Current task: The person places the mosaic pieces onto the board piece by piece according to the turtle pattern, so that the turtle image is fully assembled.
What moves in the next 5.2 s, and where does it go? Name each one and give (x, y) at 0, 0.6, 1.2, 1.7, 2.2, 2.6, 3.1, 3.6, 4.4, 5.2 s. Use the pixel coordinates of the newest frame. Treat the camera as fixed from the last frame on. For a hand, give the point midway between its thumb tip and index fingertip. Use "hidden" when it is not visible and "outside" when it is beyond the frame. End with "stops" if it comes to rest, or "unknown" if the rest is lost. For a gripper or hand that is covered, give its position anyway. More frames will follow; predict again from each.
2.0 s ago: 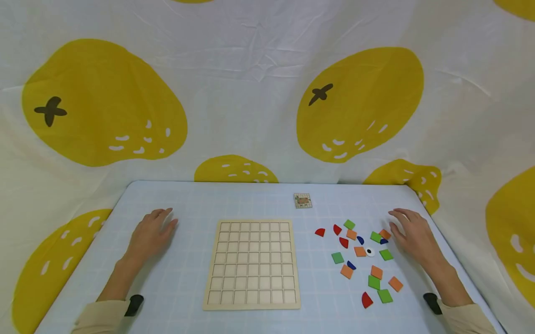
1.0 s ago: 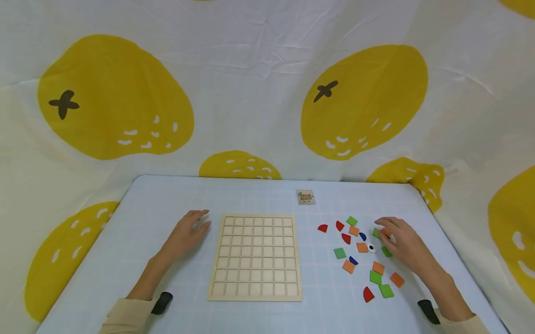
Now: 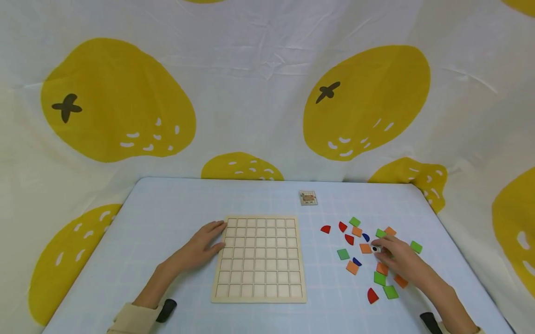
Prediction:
white eye tile with black dot: (375, 249) (375, 249) (368, 239) (351, 229) (336, 223) (322, 218) (300, 215) (278, 216) (250, 222) (233, 228)
right hand: (374, 256) (374, 255) (369, 240) (354, 230) (337, 223) (322, 218) (300, 215) (278, 215) (249, 221) (231, 227)

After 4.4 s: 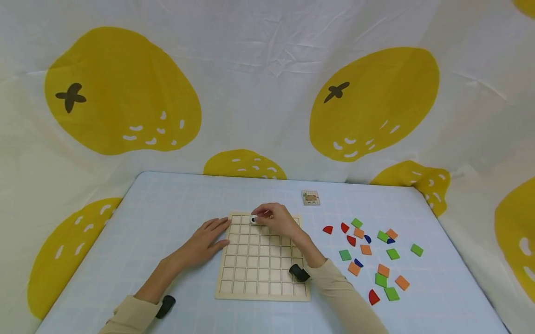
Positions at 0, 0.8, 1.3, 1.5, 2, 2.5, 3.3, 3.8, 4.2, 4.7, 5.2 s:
white eye tile with black dot: (253, 220) (236, 225) stops
right hand: (252, 219) (234, 224) (232, 226) (233, 227) (238, 225) (257, 222) (295, 224) (316, 233) (328, 244) (340, 257) (339, 258)

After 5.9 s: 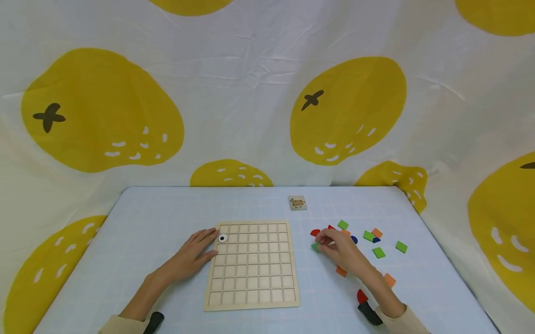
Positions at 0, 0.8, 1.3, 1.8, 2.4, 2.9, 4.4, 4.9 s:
darker green square tile: (316, 247) (284, 233) (265, 231) (247, 234) (229, 243) (223, 247) stops
right hand: (316, 248) (284, 234) (264, 232) (246, 235) (228, 243) (222, 248) (243, 242) (271, 233)

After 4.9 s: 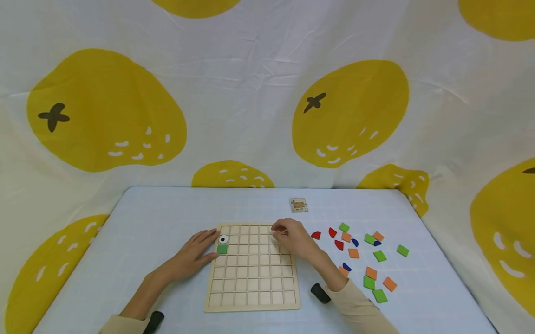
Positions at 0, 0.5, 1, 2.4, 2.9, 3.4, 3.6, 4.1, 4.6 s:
red quarter-circle tile: (316, 235) (316, 235) (317, 235) (286, 224) (266, 224) (248, 227) (242, 228) (234, 235) (233, 239)
right hand: (271, 235) (302, 233) (315, 239) (282, 229) (263, 228) (243, 232) (238, 232) (229, 236) (228, 238)

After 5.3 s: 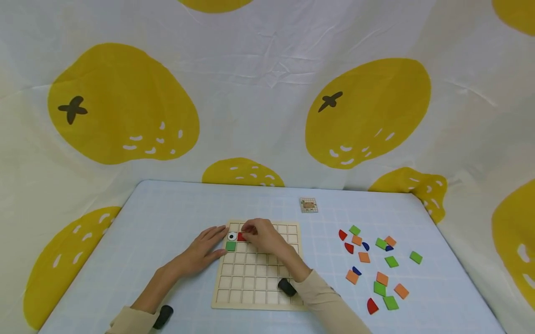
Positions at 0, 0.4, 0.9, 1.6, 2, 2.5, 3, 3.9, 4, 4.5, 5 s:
light green square tile: (354, 230) (354, 230) (354, 230) (354, 230) (355, 230) (356, 229) (353, 229) (324, 223) (320, 223) (300, 222) (277, 227)
right hand: (240, 236) (255, 233) (279, 230) (317, 225) (336, 226) (350, 230) (350, 231) (324, 223) (320, 222) (299, 223) (276, 228)

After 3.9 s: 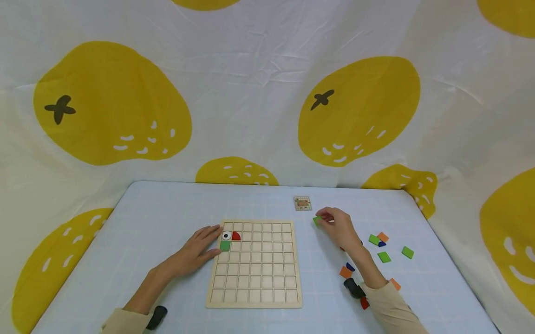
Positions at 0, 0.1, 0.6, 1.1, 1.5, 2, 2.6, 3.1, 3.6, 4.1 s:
light green square tile: (318, 221) (313, 220) (294, 220) (271, 225) (256, 231) (242, 239) (235, 245) stops
right hand: (318, 220) (314, 220) (293, 221) (270, 226) (255, 231) (242, 239) (235, 246) (238, 245) (254, 240) (275, 238)

